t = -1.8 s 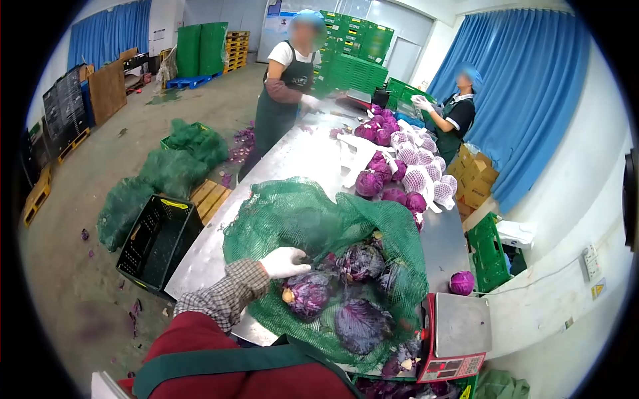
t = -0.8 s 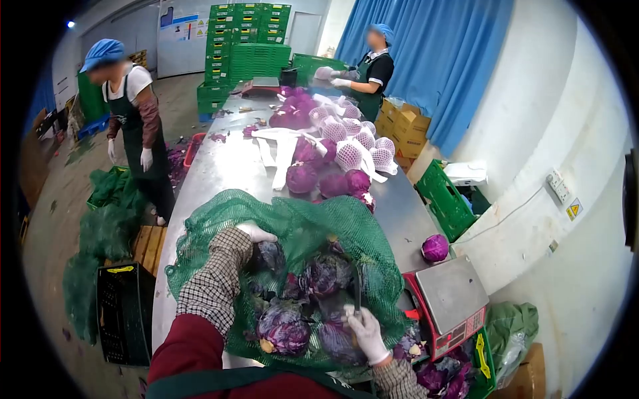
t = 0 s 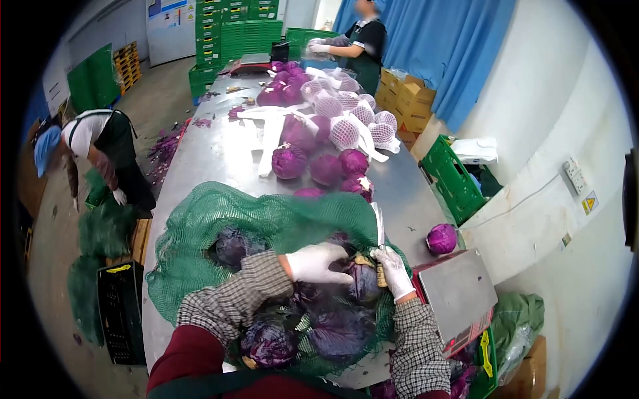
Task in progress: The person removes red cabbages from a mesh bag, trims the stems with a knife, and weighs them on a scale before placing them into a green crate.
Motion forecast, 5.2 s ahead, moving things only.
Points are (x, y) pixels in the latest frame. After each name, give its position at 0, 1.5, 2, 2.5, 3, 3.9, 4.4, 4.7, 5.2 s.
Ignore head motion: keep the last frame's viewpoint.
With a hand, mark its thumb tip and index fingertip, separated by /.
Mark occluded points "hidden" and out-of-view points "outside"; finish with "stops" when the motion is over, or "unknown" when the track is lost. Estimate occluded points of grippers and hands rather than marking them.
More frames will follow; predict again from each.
curved knife with wooden handle: (380, 239) (367, 360) (394, 372) (423, 383) (404, 372) (381, 386) (387, 365) (382, 359) (374, 388)
red cabbage: (354, 278) (338, 356) (375, 373) (378, 377) (361, 364) (356, 358) (361, 354) (363, 365) (342, 376)
left hand: (343, 281)/(341, 255) (336, 387)/(324, 345) outside/(366, 362) outside/(386, 370) (363, 395)/(365, 358) (366, 388)/(365, 346) (373, 381)/(370, 340) (367, 395)/(377, 362) outside/(355, 369)
right hand: (371, 263)/(372, 256) (372, 375)/(363, 366) (397, 396)/(398, 385) outside/(392, 395) (384, 391)/(383, 381) (374, 397)/(381, 390) (384, 377)/(385, 373) (383, 370)/(385, 366) (363, 398)/(378, 376)

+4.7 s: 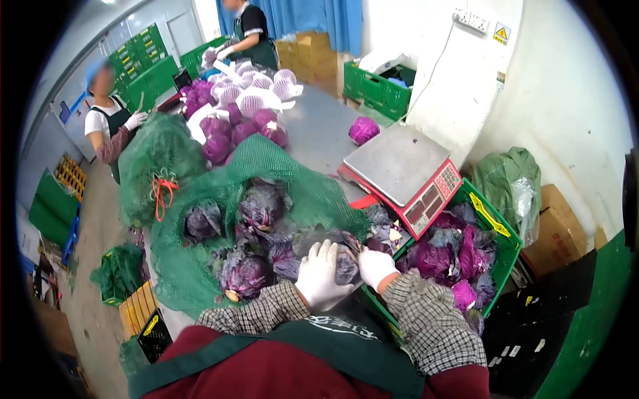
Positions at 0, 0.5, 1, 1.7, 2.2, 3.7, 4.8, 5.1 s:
curved knife with wooden handle: (354, 249) (339, 268) (383, 244) (369, 265) (401, 243) (467, 241) (454, 241) (382, 247)
red cabbage: (336, 261) (318, 280) (338, 257) (338, 242) (360, 246) (331, 267) (347, 271) (356, 274)
cabbage stem end with leaves: hidden (319, 247) (378, 232) hidden hidden hidden hidden hidden
grey-purple outer cabbage leaf: hidden hidden hidden (335, 284) (429, 276) stops
left hand: (348, 284)/(333, 244) (325, 305)/(310, 255) (346, 285)/(334, 236) (332, 268)/(331, 214) (363, 270)/(357, 219) (336, 270)/(317, 238) (350, 293)/(344, 245) (356, 298)/(353, 250)
right hand: (361, 259)/(364, 257) (337, 284)/(334, 253) (373, 258)/(373, 248) (352, 288)/(359, 274) (398, 260)/(404, 241) (451, 255)/(466, 240) (441, 250)/(444, 245) (372, 265)/(373, 261)

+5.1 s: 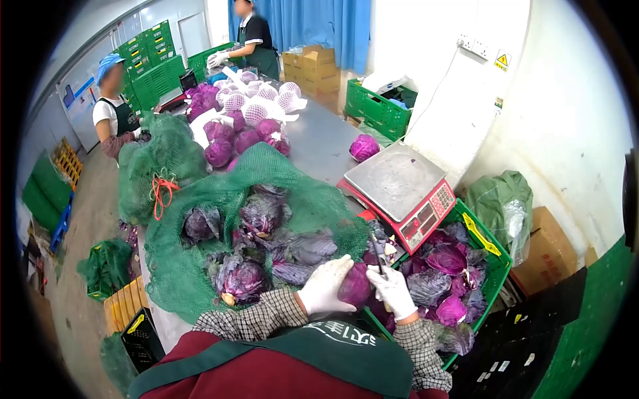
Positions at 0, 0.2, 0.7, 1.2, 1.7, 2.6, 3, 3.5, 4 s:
curved knife with wooden handle: (378, 259) (371, 246) (392, 254) (351, 255) (357, 260) (348, 256) (357, 256) hidden hidden
red cabbage: (352, 284) (352, 279) (335, 272) (324, 272) (322, 274) (327, 282) (332, 280) (335, 277) (321, 286)
left hand: (352, 307)/(351, 260) (352, 303)/(339, 249) (339, 283)/(320, 253) (292, 260)/(301, 262) (339, 268)/(330, 226) (335, 298)/(325, 260) (336, 296)/(326, 259) (338, 298)/(328, 261) (330, 304)/(317, 268)
right hand: (369, 275)/(369, 272) (357, 266)/(362, 264) (378, 275)/(389, 258) (339, 272)/(350, 257) (340, 281)/(351, 263) (345, 273)/(347, 269) (354, 268)/(356, 267) (348, 270)/(353, 266) (349, 276)/(358, 269)

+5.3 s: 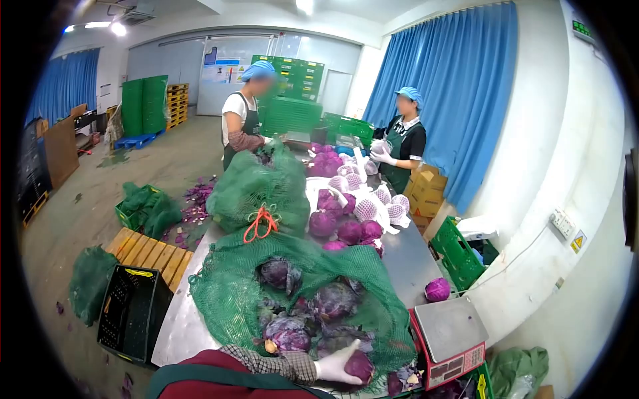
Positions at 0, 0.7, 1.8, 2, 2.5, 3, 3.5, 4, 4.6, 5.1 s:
curved knife with wooden handle: hidden (402, 396) outside (401, 386) (416, 377) (403, 384) (391, 386) (374, 384) (375, 380) (386, 381)
red cabbage: (356, 367) (391, 396) (391, 393) (389, 394) (376, 381) (378, 371) (365, 381) (356, 384) stops
left hand: (362, 384)/(364, 342) outside/(411, 375) outside/(416, 376) outside/(411, 372) (368, 397)/(386, 358) (370, 386)/(380, 352) (354, 397)/(371, 361) outside/(361, 369) outside/(366, 364) (347, 396)/(357, 360)
right hand: outside/(463, 393) outside outside (386, 388)/(394, 378) (397, 387)/(400, 385) (391, 391)/(397, 383) outside/(380, 391) (368, 391)/(374, 382) (373, 393)/(379, 385) (383, 381)/(385, 382)

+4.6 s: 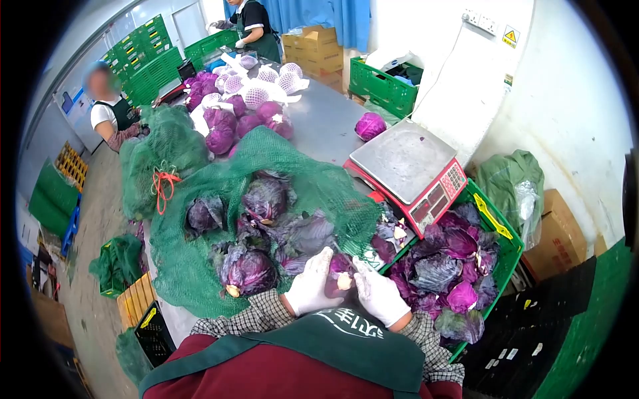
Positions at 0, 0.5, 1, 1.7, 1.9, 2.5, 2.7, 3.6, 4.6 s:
curved knife with wooden handle: (349, 261) (367, 254) (479, 230) (381, 229) (388, 232) hidden hidden (363, 239) (324, 186)
red cabbage: (337, 276) (333, 272) (304, 232) (341, 228) (325, 207) (224, 138) (228, 128) (223, 122) (223, 122)
open green mesh bag: (256, 214) (256, 214) (256, 214) (256, 214) (256, 214) (256, 214) (256, 214) (256, 214) (255, 200)
left hand: (341, 298)/(328, 249) (335, 295)/(318, 249) (277, 217)/(327, 222) (313, 230)/(334, 197) (290, 192)/(321, 188) (205, 121)/(212, 130) (212, 114)/(221, 123) (273, 185)/(257, 173) (290, 175)/(285, 158)
right hand: (357, 277)/(359, 264) (363, 256)/(367, 255) (455, 246)/(471, 230) (379, 245)/(356, 249) (378, 248)/(364, 237) (354, 265)/(347, 254) (350, 262)/(345, 251) (355, 270)/(351, 259) (326, 213)/(316, 203)

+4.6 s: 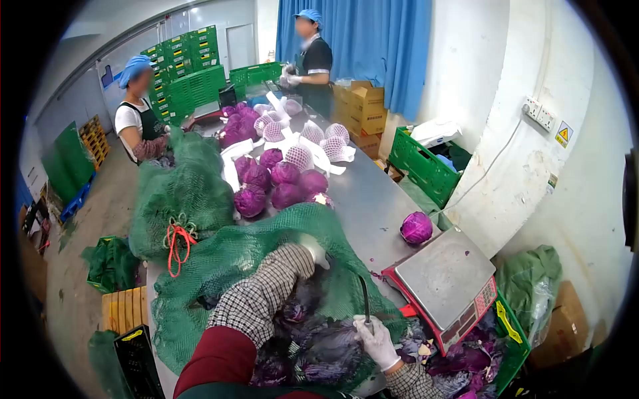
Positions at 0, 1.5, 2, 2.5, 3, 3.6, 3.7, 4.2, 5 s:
curved knife with wooden handle: (365, 304) (412, 366) (430, 371) (409, 385) (407, 372) (438, 389) (475, 380) (404, 368) (423, 375)
red cabbage: hidden (343, 366) (391, 374) (401, 370) (404, 372) (373, 375) (367, 368) (378, 390) (374, 388)
cabbage stem end with leaves: hidden hidden hidden hidden hidden (443, 374) (473, 371) hidden hidden
left hand: (324, 270)/(321, 247) (323, 358)/(341, 355) (385, 391)/(390, 350) (398, 388)/(396, 346) (400, 390)/(399, 351) (369, 393)/(366, 353) (364, 383)/(358, 346) outside/(391, 375) outside/(369, 365)
right hand: (361, 331)/(354, 322) (394, 388)/(395, 371) (411, 387)/(415, 380) outside (403, 380)/(405, 378) (425, 394)/(430, 384) (459, 388)/(465, 380) (395, 386)/(403, 377) (416, 387)/(413, 376)

